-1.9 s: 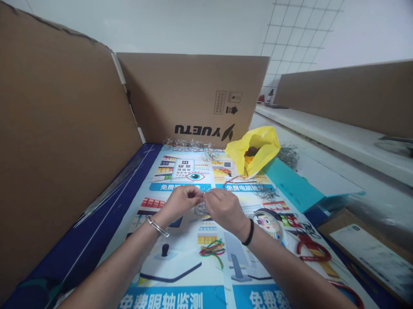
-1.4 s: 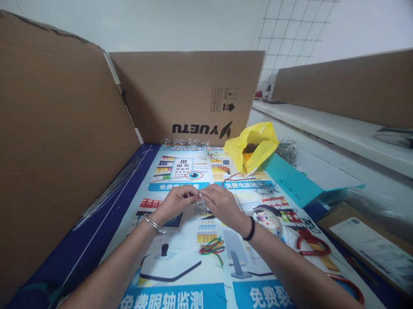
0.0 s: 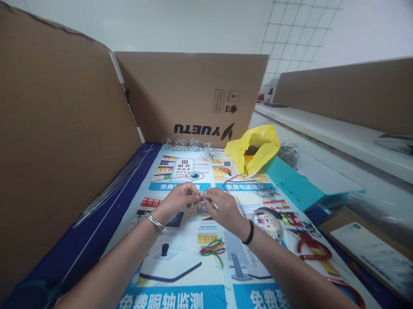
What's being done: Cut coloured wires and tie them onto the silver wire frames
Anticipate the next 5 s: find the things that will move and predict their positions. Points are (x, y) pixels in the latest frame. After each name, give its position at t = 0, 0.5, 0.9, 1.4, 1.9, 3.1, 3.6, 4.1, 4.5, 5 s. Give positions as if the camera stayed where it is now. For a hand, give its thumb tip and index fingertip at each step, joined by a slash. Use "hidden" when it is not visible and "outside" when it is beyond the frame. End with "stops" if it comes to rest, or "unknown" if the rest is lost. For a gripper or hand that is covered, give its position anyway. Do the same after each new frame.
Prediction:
right hand: (207, 199)/(203, 201) (207, 201)/(202, 201) (207, 199)/(202, 200) (207, 201)/(203, 202) (207, 198)/(202, 196) (207, 201)/(201, 200) (207, 200)/(202, 198) (207, 200)/(204, 203) (208, 198)/(205, 200) (209, 191)/(203, 193)

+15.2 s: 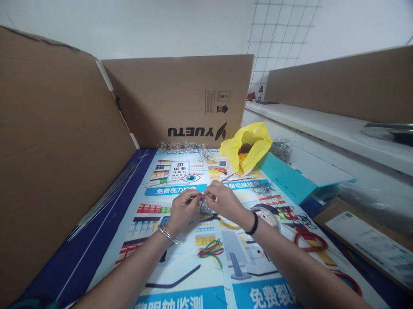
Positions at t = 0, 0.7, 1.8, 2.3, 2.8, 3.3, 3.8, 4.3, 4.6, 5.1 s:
silver wire frame: (206, 207) (204, 205) (201, 206) (199, 205) (199, 204) (200, 203) (202, 200) stops
right hand: (209, 197)/(206, 199) (214, 198)/(209, 200) (210, 203)/(203, 205) (209, 202)/(203, 204) (207, 201)/(203, 202) (211, 198)/(206, 197) (211, 243)/(215, 249) (216, 247)/(219, 252) (215, 249)/(217, 253) (217, 248)/(214, 254)

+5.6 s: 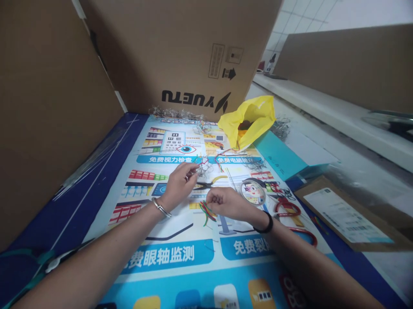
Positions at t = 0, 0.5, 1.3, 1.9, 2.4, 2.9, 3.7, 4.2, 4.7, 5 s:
short yellow wire: (210, 202) (210, 190) (218, 189) (214, 178) (205, 172) (209, 168) (210, 165) (210, 165) (209, 165) (201, 169)
left hand: (196, 174)/(200, 169) (208, 187)/(207, 186) (204, 216)/(203, 215) (192, 175)/(193, 175) (199, 173)/(196, 171) (193, 169)/(197, 168) (199, 173)/(197, 170) (194, 171)/(196, 172) (195, 169)/(196, 170) (196, 168)/(195, 169)
right hand: (210, 207)/(210, 207) (210, 201)/(212, 201) (220, 184)/(222, 183) (211, 180)/(213, 178) (204, 172)/(205, 174) (211, 166)/(210, 169) (216, 162)/(213, 166) (216, 163)/(216, 165) (216, 163)/(218, 159) (204, 178)/(201, 172)

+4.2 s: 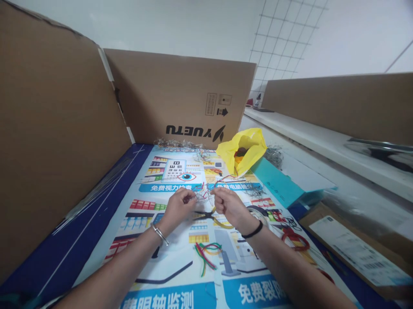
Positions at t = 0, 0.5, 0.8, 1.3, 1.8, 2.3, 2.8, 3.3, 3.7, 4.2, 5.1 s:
short yellow wire: (208, 193) (208, 193) (200, 197) (201, 197) (202, 199) (202, 196) (202, 194) (200, 195) (201, 195) (203, 198) (201, 199)
right hand: (214, 191)/(214, 193) (214, 192)/(216, 187) (203, 207)/(201, 201) (208, 200)/(205, 200) (206, 199)/(206, 201) (209, 195)/(207, 200) (209, 193)/(206, 197) (206, 196)/(203, 198) (208, 195)/(206, 199) (208, 199)/(208, 209) (207, 202)/(203, 203)

